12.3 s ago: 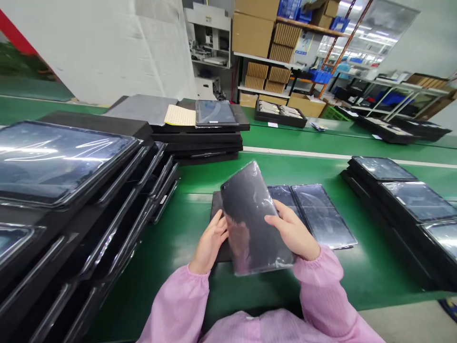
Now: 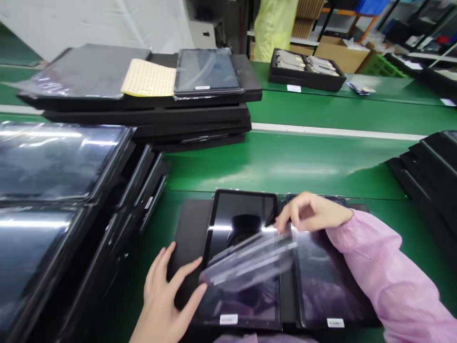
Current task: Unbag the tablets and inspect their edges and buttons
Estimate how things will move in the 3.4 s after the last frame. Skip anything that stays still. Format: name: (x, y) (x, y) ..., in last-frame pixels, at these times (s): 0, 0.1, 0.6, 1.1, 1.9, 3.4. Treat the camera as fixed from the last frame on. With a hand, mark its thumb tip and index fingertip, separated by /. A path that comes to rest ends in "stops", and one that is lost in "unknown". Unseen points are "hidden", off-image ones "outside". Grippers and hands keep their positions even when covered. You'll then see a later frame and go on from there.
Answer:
dark gray tablet: (328, 267) (328, 267) (328, 267) (328, 267) (328, 267) (323, 255)
clear plastic film: (248, 262) (237, 268) (205, 259) (200, 247) (209, 247) (235, 253)
left hand: (191, 281)/(197, 263) (195, 272)/(198, 263) (202, 264)/(196, 237) unknown
right hand: (293, 232)/(296, 230) (269, 208)/(275, 206) (210, 189)/(192, 186) (245, 185)/(236, 181) (247, 187)/(240, 181) (334, 207)/(329, 206)

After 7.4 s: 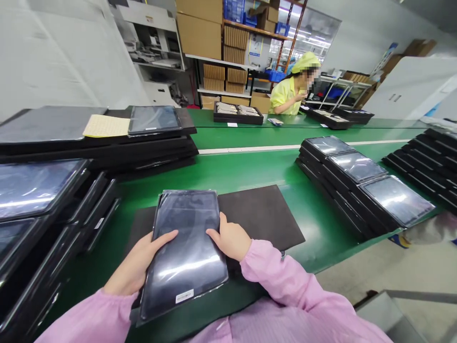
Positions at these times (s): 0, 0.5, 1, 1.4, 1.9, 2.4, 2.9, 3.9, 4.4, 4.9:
dark gray tablet: (186, 248) (227, 200) (244, 205) (253, 196) (255, 197) (257, 198) (257, 193) (256, 198) (258, 198) (259, 191)
dark gray tablet: (191, 253) (229, 166) (251, 197) (262, 195) (263, 196) (264, 198) (264, 193) (264, 196) (266, 197) (267, 190)
clear plastic film: (186, 248) (228, 202) (240, 209) (246, 196) (248, 197) (249, 198) (249, 195) (249, 197) (250, 197) (251, 192)
left hand: (180, 228)/(172, 227) (205, 204)/(193, 213) (205, 164)/(213, 174) (247, 144)/(245, 164) (246, 145)/(244, 166) (247, 146)/(246, 166) stops
right hand: (205, 232)/(218, 218) (237, 194)/(238, 199) (239, 225)/(236, 192) (235, 243)/(243, 171) (259, 244)/(243, 169) (262, 220)/(253, 173) (269, 211)/(254, 172) (256, 231)/(245, 177) (259, 236)/(250, 174) (275, 197)/(258, 168)

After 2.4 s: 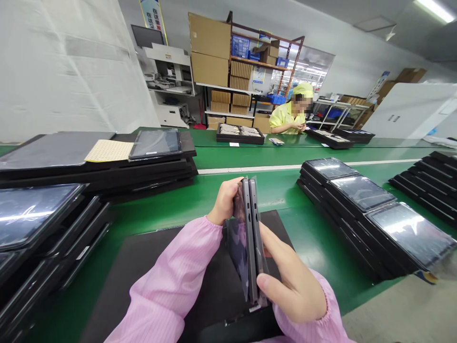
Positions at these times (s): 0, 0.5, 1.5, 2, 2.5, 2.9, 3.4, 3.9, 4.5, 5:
dark gray tablet: (248, 240) (249, 233) (247, 239) (249, 239) (251, 231) (252, 236) (252, 251) (254, 268) (261, 259) (260, 260)
dark gray tablet: (256, 239) (258, 232) (256, 238) (259, 238) (260, 230) (261, 234) (263, 250) (265, 267) (272, 258) (272, 259)
clear plastic film: (239, 240) (240, 235) (239, 239) (241, 239) (242, 232) (244, 236) (244, 251) (245, 266) (251, 257) (251, 258)
left hand: (239, 180)/(241, 196) (241, 177)/(240, 194) (240, 180)/(241, 195) (242, 179)/(241, 195) (242, 176)/(242, 193) (244, 179)/(244, 195) (245, 189)/(243, 203) (249, 200)/(246, 211) (252, 195)/(247, 206) (253, 196)/(247, 207)
right hand: (252, 272)/(245, 211) (260, 261)/(246, 208) (243, 288)/(235, 216) (246, 297)/(241, 212) (267, 243)/(249, 207) (265, 249)/(250, 210) (254, 271)/(251, 215) (250, 278)/(254, 222) (262, 262)/(259, 214) (261, 264)/(258, 216)

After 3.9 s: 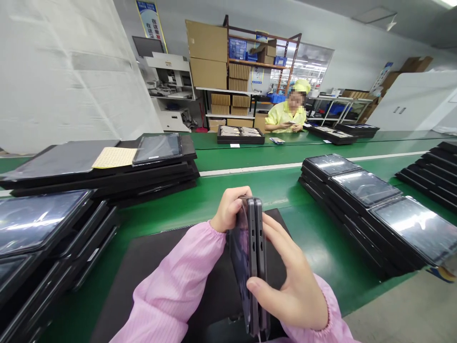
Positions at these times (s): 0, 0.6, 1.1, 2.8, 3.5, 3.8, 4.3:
dark gray tablet: (250, 264) (257, 255) (256, 256) (230, 228) (222, 222) (222, 222) (222, 226)
dark gray tablet: (261, 262) (268, 253) (268, 254) (237, 224) (228, 219) (228, 219) (228, 222)
clear plastic film: (241, 262) (247, 253) (247, 254) (225, 235) (218, 226) stops
left hand: (243, 197)/(243, 209) (247, 193)/(245, 204) (247, 193)/(245, 205) (201, 162)/(212, 182) (194, 162)/(209, 179) (195, 161)/(212, 178) (196, 160)/(213, 178)
right hand: (247, 273)/(249, 219) (258, 257)/(253, 211) (257, 259)/(253, 213) (242, 272)/(237, 222) (243, 284)/(223, 230) (239, 289)/(222, 230) (242, 278)/(225, 236)

